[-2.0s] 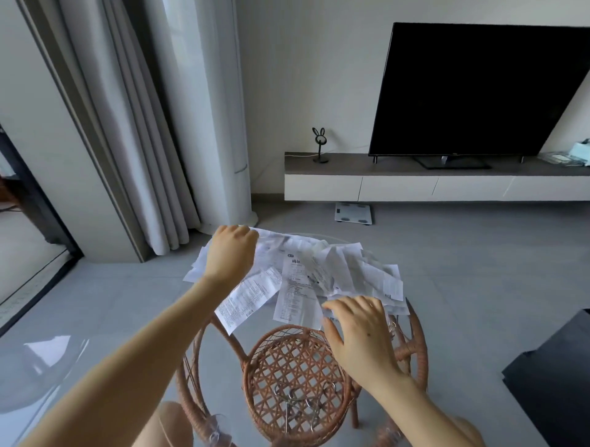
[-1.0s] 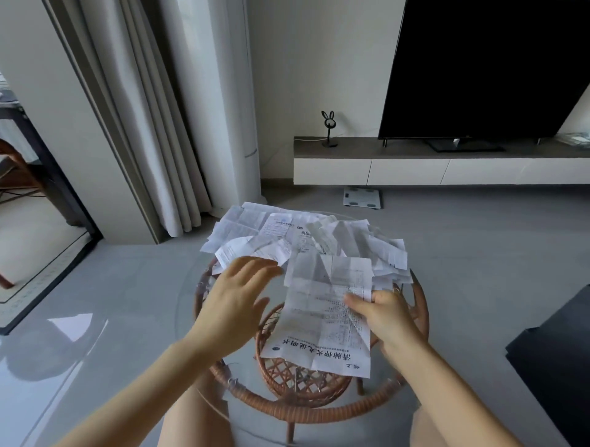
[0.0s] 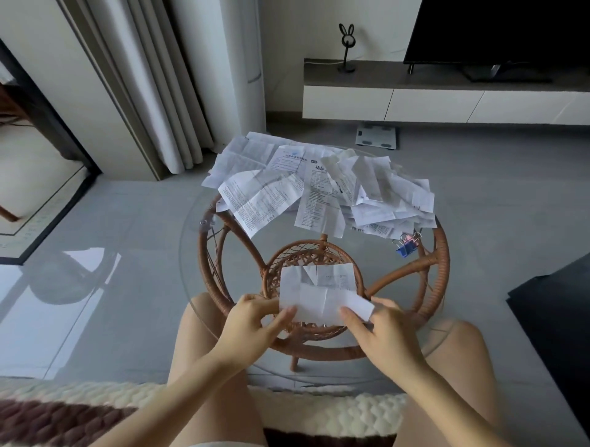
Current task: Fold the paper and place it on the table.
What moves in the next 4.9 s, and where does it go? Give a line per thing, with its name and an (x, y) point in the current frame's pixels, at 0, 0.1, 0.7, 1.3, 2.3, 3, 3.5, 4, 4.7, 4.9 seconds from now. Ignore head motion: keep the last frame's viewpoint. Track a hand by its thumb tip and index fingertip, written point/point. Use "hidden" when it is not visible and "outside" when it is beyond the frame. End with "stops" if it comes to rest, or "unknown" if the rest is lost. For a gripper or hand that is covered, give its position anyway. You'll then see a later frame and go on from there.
white printed leaflet with bold heading: (321, 295) (321, 295) (314, 293) (316, 292) (320, 292) (318, 302) (319, 339) (320, 322) (315, 317) (314, 316)
left hand: (296, 306)/(290, 326) (295, 302)/(287, 322) (293, 297)/(283, 290) (306, 303)/(311, 285) (305, 306)/(310, 285) (272, 299)/(306, 291) (284, 385)/(310, 343) (297, 325)/(290, 332) (293, 327)/(289, 312) (294, 325)/(296, 309)
right hand: (339, 308)/(354, 332) (335, 301)/(371, 328) (334, 296)/(358, 306) (334, 292)/(362, 305) (352, 311)/(366, 276) (334, 336)/(337, 309) (334, 395)/(330, 355) (331, 326)/(337, 330) (324, 302)/(350, 317) (324, 301)/(348, 315)

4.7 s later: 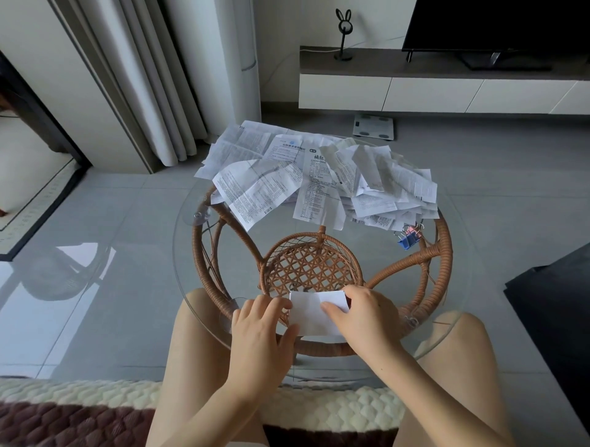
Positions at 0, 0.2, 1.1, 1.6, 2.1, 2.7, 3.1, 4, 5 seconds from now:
white printed leaflet with bold heading: (316, 312) (315, 312) (321, 314) (354, 273) (376, 246) (373, 251) stops
narrow white printed leaflet: (320, 194) (320, 194) (320, 194) (320, 194) (320, 194) (332, 183) (338, 184) (320, 311) (324, 312)
left hand: (293, 323)/(289, 307) (294, 320)/(296, 304) (289, 323)/(293, 318) (328, 278)/(330, 256) (330, 251)/(342, 234) (318, 187)/(328, 180) (317, 172)/(323, 169) (301, 296)/(305, 296) (301, 335)/(316, 323)
right hand: (325, 296)/(353, 311) (325, 295)/(351, 309) (343, 311)/(343, 292) (398, 276)/(393, 265) (397, 236)/(396, 234) (380, 234)/(383, 220) (354, 198)/(355, 194) (353, 312)/(336, 291) (356, 346)/(338, 322)

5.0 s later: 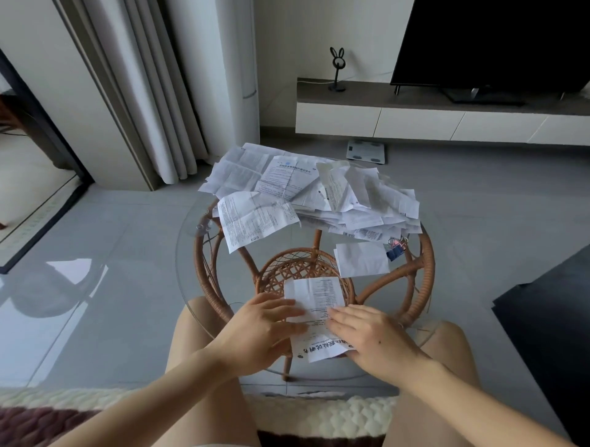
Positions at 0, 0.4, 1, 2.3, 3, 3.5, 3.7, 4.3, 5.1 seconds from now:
narrow white printed leaflet: (316, 318) (314, 305) (316, 303) (322, 305) (314, 308) (358, 323) (395, 306) (406, 283) (403, 280)
left hand: (295, 338)/(308, 328) (292, 300)/(288, 315) (298, 304)/(291, 304) (301, 316)/(309, 298) (292, 324)/(308, 306) (345, 353)/(351, 340) (381, 328)/(384, 326) (395, 290)/(380, 244) (350, 222)/(347, 208)
right hand: (346, 351)/(329, 327) (332, 302)/(350, 317) (335, 303)/(348, 317) (330, 321)/(356, 286) (331, 318)/(330, 287) (373, 342)/(366, 323) (407, 310)/(398, 302) (420, 281)/(409, 268) (375, 184)/(374, 203)

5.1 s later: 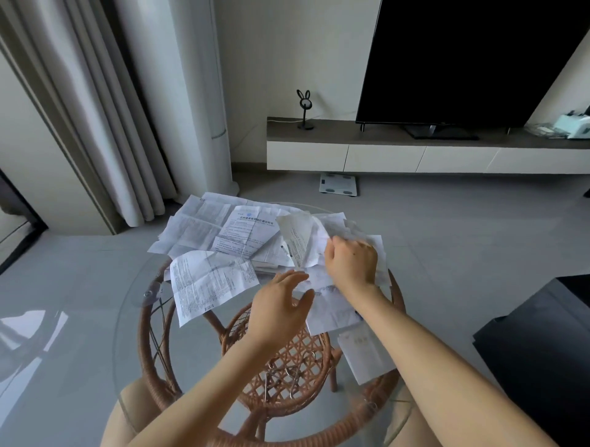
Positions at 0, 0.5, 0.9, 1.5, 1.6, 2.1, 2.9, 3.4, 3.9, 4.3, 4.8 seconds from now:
small white printed leaflet: (324, 236) (308, 241) (281, 335) (263, 395) (261, 399) (250, 400) (252, 396) (259, 393) (258, 412) outside (276, 426)
left hand: (312, 285)/(309, 268) (280, 232)/(268, 230) (258, 338)/(253, 308) (231, 432)/(231, 429) (227, 429)/(231, 431) (240, 434)/(234, 432) (234, 401)/(214, 409) (236, 417)/(261, 403) (237, 434)/(249, 420) outside (258, 412)/(248, 429)
right hand: (337, 238)/(338, 258) (333, 257)/(323, 268) (297, 329)/(305, 309) (272, 381)/(278, 365) (285, 387)/(283, 358) (255, 442)/(263, 433) (275, 394)/(282, 391) (271, 380)/(280, 369) outside/(279, 434) outside (290, 410)/(289, 410)

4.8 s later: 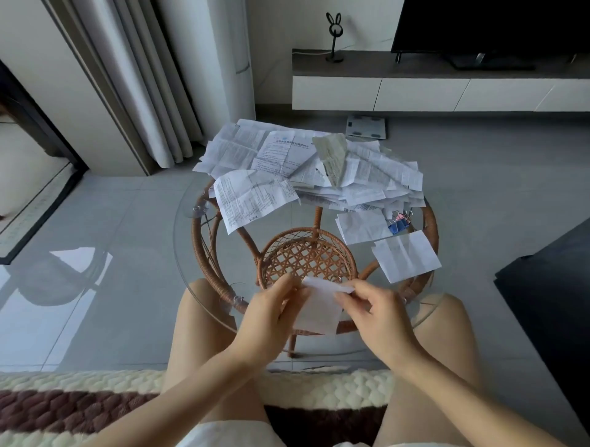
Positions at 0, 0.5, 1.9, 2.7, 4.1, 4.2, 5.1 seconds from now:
small white printed leaflet: (321, 304) (371, 222) (360, 231) (356, 228) (364, 219) stops
large creased double-sided printed sheet: (253, 197) (253, 197) (253, 197) (253, 196) (277, 279) (274, 284) (284, 271)
left hand: (307, 288)/(298, 302) (353, 211)/(347, 223) (357, 236)/(351, 240) (288, 231)/(288, 205) (265, 294)/(273, 292) (259, 301)/(272, 287) (282, 237)/(277, 241)
right hand: (333, 292)/(331, 294) (383, 210)/(387, 215) (365, 231)/(359, 229) (385, 230)/(373, 236) (300, 333)/(296, 269) (281, 336)/(290, 267) (321, 228)/(326, 217)

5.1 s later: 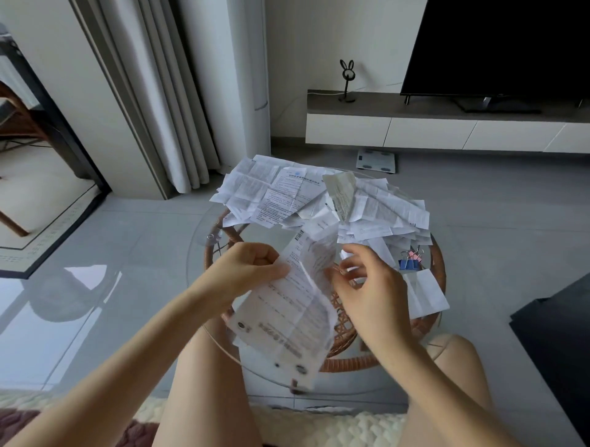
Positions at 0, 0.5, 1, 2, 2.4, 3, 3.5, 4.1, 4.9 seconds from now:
large creased double-sided printed sheet: (290, 304) (302, 269) (293, 324) (298, 308) (298, 309) (299, 306) (304, 306) (302, 317) (314, 349)
left hand: (290, 271)/(285, 275) (274, 253)/(270, 259) (256, 344)/(281, 327) (291, 314)/(301, 302) (291, 314)/(299, 294) (301, 317)/(297, 289) (286, 317)/(293, 290) (262, 314)/(280, 301) (292, 418)/(299, 365)
right hand: (327, 264)/(333, 253) (353, 246)/(347, 249) (327, 331)/(323, 332) (333, 316)/(337, 307) (335, 317)/(337, 306) (327, 301)/(336, 290) (326, 320)/(333, 291) (317, 349)/(326, 330) (333, 382)/(325, 368)

